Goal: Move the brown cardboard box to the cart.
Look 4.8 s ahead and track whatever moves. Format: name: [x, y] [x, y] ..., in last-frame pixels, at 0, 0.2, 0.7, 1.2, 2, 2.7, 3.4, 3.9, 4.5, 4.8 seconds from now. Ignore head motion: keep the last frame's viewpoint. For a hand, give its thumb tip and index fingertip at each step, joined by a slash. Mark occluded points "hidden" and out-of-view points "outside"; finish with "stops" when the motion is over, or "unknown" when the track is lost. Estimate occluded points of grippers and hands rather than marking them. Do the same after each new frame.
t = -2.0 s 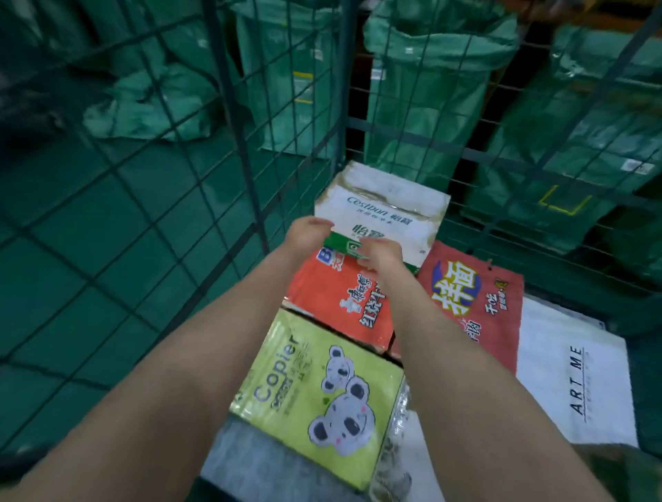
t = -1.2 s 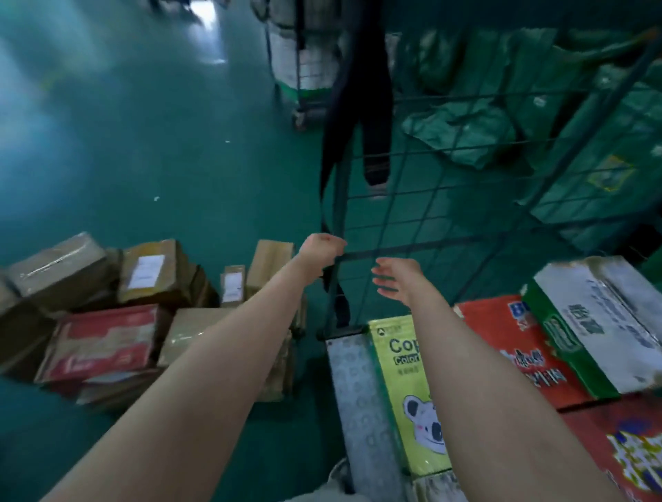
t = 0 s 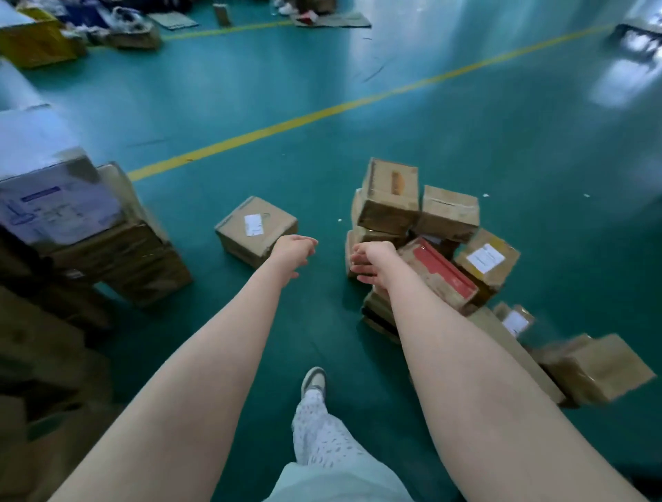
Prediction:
brown cardboard box with white label: [255, 230] [255, 230] [255, 230] [255, 230] [255, 224] [260, 174] [284, 99] [333, 84] [422, 177] [493, 277]
left hand: [309, 244]/[319, 241] [267, 216]/[276, 212] [226, 178]/[235, 177] [229, 174]/[233, 172] [255, 243]/[243, 251] [247, 181]/[233, 188] [256, 106]/[252, 105] [305, 83]/[308, 81] [401, 155]/[407, 153] [472, 240]/[481, 239]
right hand: [358, 252]/[350, 251] [312, 218]/[306, 220] [277, 181]/[269, 185] [271, 174]/[262, 173] [283, 217]/[294, 214] [293, 181]/[305, 181] [327, 119]/[340, 121] [379, 127]/[394, 131] [455, 259]/[475, 273] [531, 403]/[560, 438]

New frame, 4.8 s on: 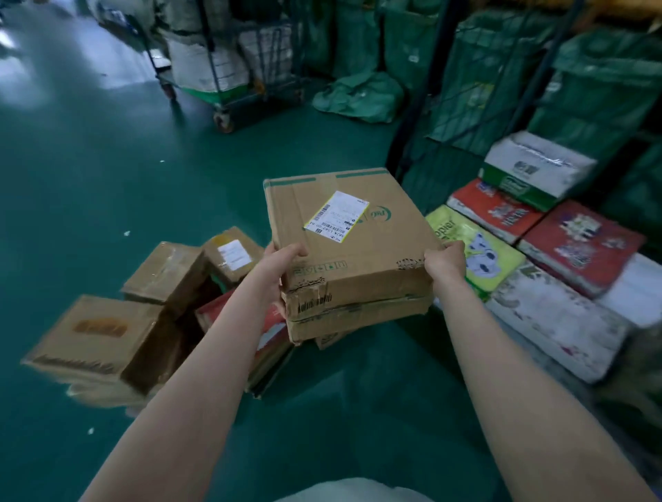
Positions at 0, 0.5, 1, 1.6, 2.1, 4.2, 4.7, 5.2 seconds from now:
brown cardboard box with white label: [349, 248] [473, 223] [516, 185] [559, 171] [597, 174] [614, 200] [630, 182] [653, 156]
left hand: [306, 254]/[293, 247] [437, 213]/[419, 208] [487, 167]/[475, 164] [534, 155]/[521, 155] [576, 154]/[568, 153] [579, 195]/[594, 189] unknown
right hand: [433, 255]/[446, 246] [545, 248]/[562, 249] [563, 221]/[581, 231] [602, 202]/[614, 210] [638, 203]/[653, 212] [629, 224]/[645, 231] unknown

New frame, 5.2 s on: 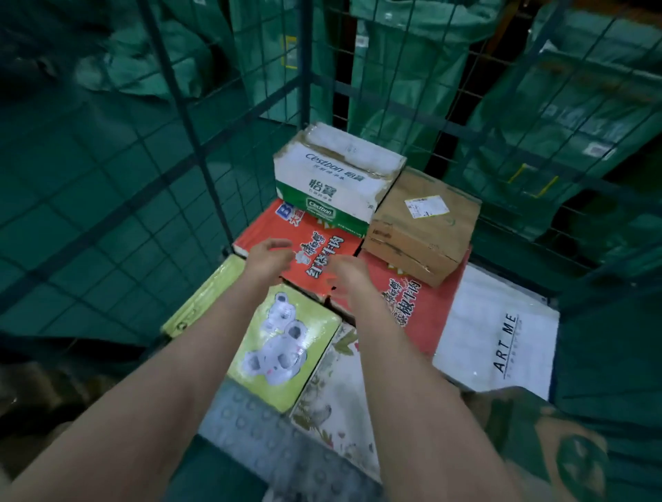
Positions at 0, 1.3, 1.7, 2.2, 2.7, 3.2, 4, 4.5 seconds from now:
left hand: [292, 255]/[293, 247] outside unknown
right hand: [330, 266]/[326, 266] outside unknown

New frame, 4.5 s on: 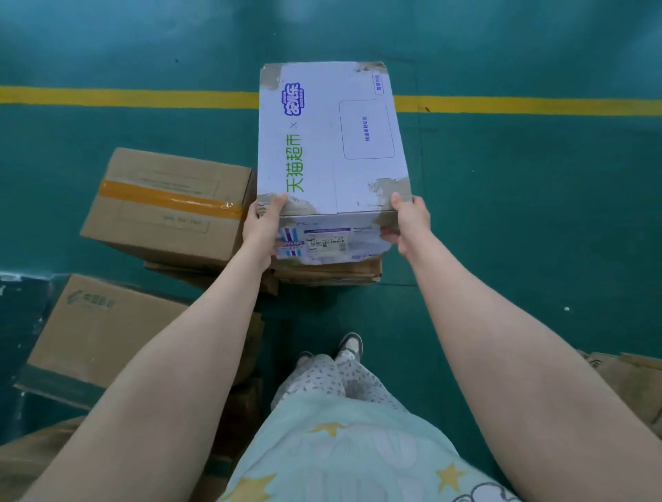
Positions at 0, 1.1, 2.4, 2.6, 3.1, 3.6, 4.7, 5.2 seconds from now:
white long packing box: [331, 157] outside outside outside hidden hidden hidden hidden
left hand: [285, 195]/[272, 203] [629, 361]/[590, 332] outside outside unknown
right hand: [392, 198]/[393, 199] outside outside outside unknown

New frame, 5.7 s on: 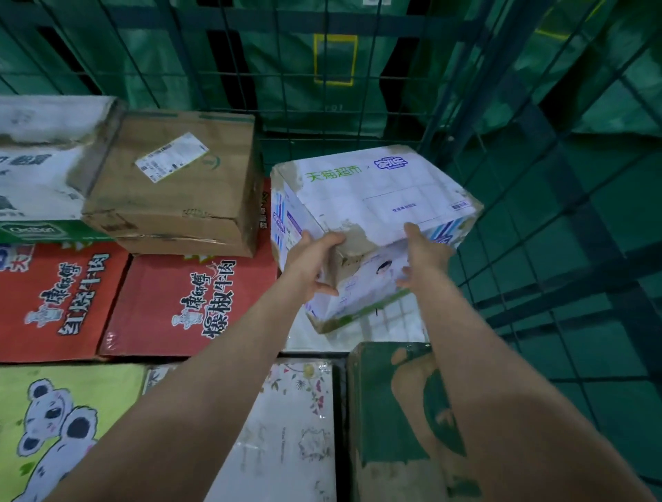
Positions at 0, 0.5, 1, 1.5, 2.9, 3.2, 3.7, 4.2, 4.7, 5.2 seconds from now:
brown cardboard box with white label: [176, 181] [176, 181] [176, 181] [176, 181] [191, 179] [201, 180] [191, 184] [197, 198] stops
white long packing box: [370, 223] [373, 204] [372, 186] [364, 178] [363, 179] [363, 179] [363, 179] [363, 179] [363, 179] hidden
left hand: [344, 235]/[320, 233] [344, 256]/[313, 218] [299, 208]/[302, 185] [298, 195]/[292, 180] [131, 220]/[105, 222] [146, 222]/[119, 222] [118, 240]/[126, 239] outside unknown
right hand: [400, 225]/[427, 248] [372, 249]/[382, 247] [381, 206]/[377, 223] [364, 183]/[373, 199] [236, 218]/[237, 221] [247, 219]/[241, 220] [227, 226]/[227, 228] [126, 259]/[139, 256] unknown

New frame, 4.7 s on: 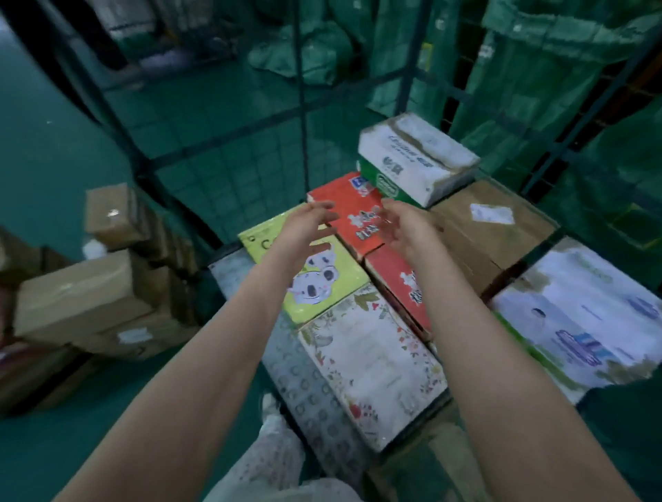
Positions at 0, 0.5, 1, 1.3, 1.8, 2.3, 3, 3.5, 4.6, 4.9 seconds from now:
left hand: [329, 215]/[338, 206] [11, 274]/[18, 252] outside outside outside unknown
right hand: [379, 208]/[379, 204] [93, 245]/[74, 243] outside outside outside unknown

